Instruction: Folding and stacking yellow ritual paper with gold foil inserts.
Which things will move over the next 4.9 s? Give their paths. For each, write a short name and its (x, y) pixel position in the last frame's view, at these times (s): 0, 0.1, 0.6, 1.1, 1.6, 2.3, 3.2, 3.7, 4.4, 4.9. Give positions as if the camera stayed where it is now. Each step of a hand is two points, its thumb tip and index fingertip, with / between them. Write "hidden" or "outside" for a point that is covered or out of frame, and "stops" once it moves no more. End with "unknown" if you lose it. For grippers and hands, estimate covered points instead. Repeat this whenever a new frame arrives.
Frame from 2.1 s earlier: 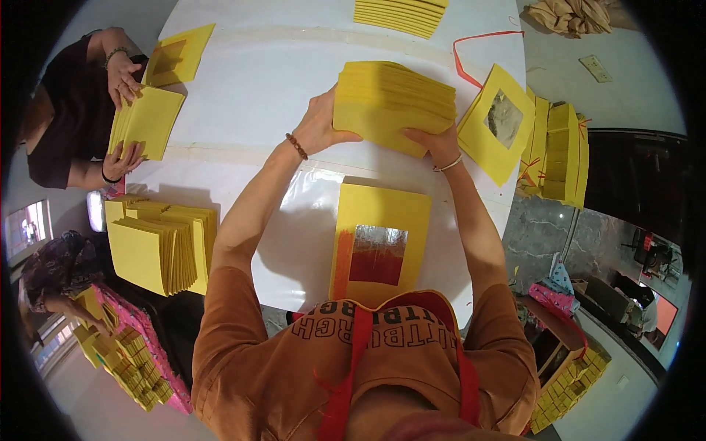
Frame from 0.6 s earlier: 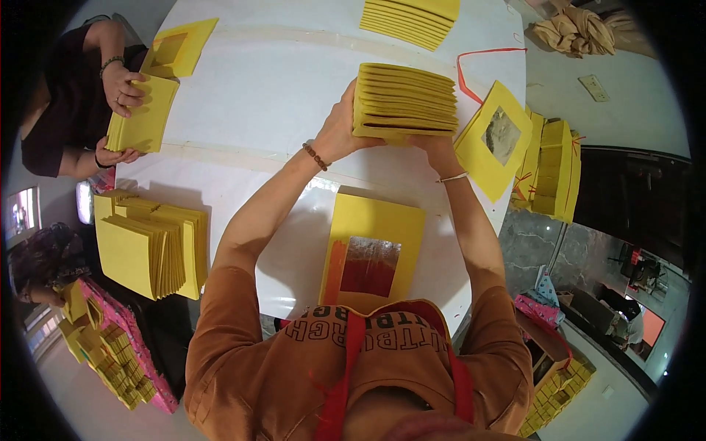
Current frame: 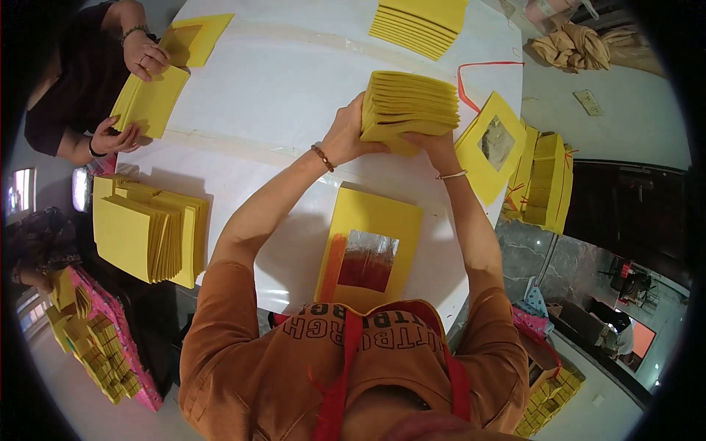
stack of folded yellow papers: (409, 109) (408, 112) (394, 111) (379, 92) (404, 84) (394, 64) stops
left hand: (386, 154)/(377, 87) (391, 156)/(372, 88) (383, 106)/(383, 91) (366, 92)/(373, 92) (367, 52)/(364, 68) (359, 46)/(352, 53) (392, 73)/(409, 59) (391, 85)/(405, 65) (398, 86)/(405, 65) (399, 87)/(407, 63)
right hand: (401, 136)/(409, 108) (400, 139)/(409, 112) (451, 111)/(441, 91) (399, 117)/(411, 99) (440, 79)/(419, 77) (431, 56)/(413, 58) (418, 93)/(437, 72) (417, 93)/(430, 73) (415, 96)/(425, 75) (417, 88)/(419, 78)

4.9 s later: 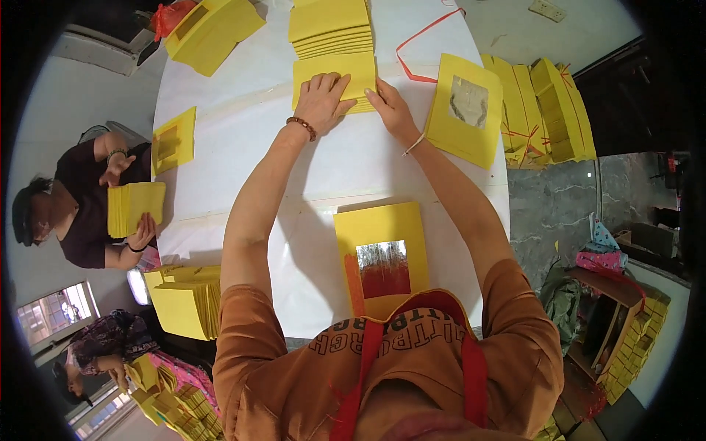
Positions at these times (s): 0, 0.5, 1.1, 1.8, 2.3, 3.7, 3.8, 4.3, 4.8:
left hand: (351, 101)/(347, 77) (355, 99)/(349, 76) (328, 89)/(331, 72) (303, 70)/(303, 54) (336, 249)/(331, 231) (367, 305)/(365, 299) (365, 300)/(363, 293) (358, 291)/(357, 290) (358, 288)/(362, 286)
right hand: (365, 95)/(366, 83) (371, 91)/(372, 74) (355, 92)/(349, 75) (379, 72)/(374, 54) (430, 233)/(429, 213) (417, 270)/(403, 265) (421, 271)/(404, 267) (434, 278)/(406, 269) unknown

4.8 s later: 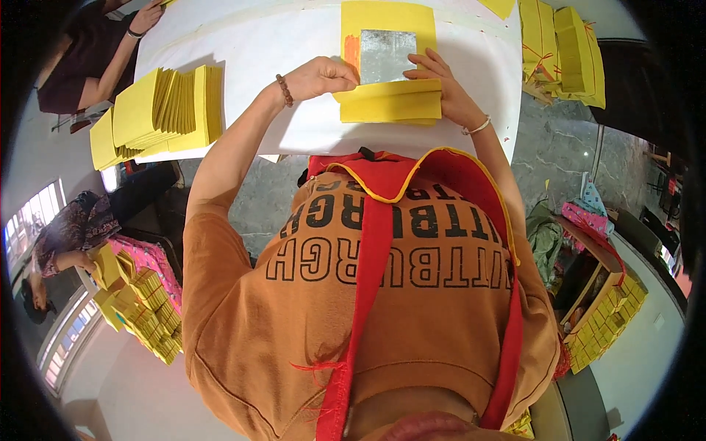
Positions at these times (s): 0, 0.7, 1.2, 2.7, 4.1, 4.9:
yellow ritual paper with foil patch: (388, 58) (387, 52) (388, 52) (390, 86) (387, 65) (386, 65)
left hand: (352, 86)/(356, 90) (356, 106)/(384, 94) (350, 114)/(367, 98) (352, 96)/(352, 90) (350, 62)/(343, 68) (401, 91)/(410, 57)

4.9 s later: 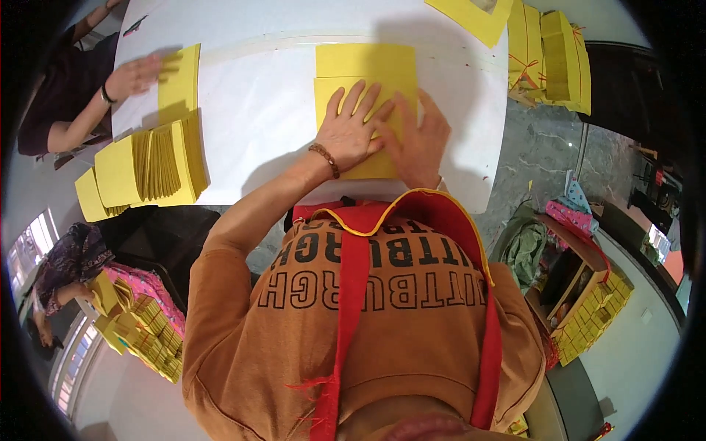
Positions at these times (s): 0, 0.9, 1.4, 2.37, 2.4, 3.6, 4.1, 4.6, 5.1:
yellow ritual paper with foil patch: (366, 112) (367, 112) (364, 111) outside outside hidden hidden hidden hidden
yellow ritual paper with foil patch: hidden hidden hidden (361, 116) (361, 116) (365, 109) (367, 107) (367, 99) (369, 98)
left hand: (382, 137)/(392, 101) (366, 141)/(364, 97) (360, 140)/(374, 112) outside outside (354, 181)/(371, 152) (346, 171)/(345, 164) (339, 145)/(338, 146) (339, 144)/(340, 145)
right hand: (390, 121)/(406, 95) (360, 135)/(374, 98) (422, 100)/(415, 79) (425, 117)/(419, 100) (424, 117)/(418, 101) (390, 137)/(393, 122) (395, 129)/(393, 119) (425, 110)/(397, 116) (426, 112)/(399, 115)

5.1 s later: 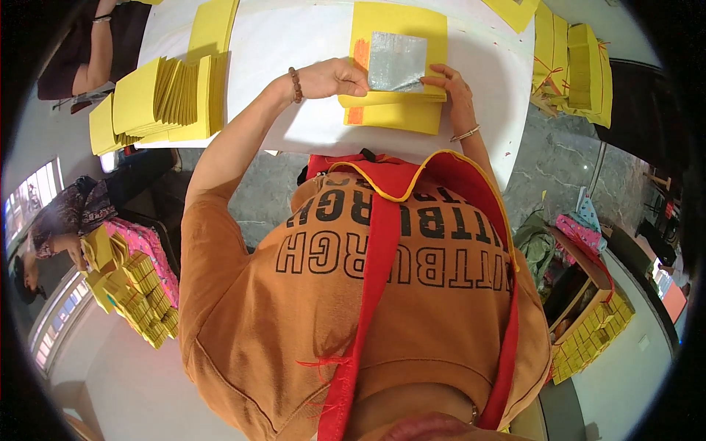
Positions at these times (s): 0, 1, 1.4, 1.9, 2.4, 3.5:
yellow ritual paper with foil patch: (397, 60) (397, 61) (401, 60) (393, 90) (399, 76) (394, 77)
left hand: (364, 94)/(365, 97) (363, 90)/(369, 97) (356, 75)/(374, 57) (342, 107)/(365, 96) (358, 86)/(355, 69) (411, 97)/(420, 65)
right hand: (453, 77)/(425, 79) (423, 101)/(421, 80) (432, 90)/(429, 73) (431, 122)/(420, 115) (433, 83)/(440, 66) (424, 88)/(432, 74)

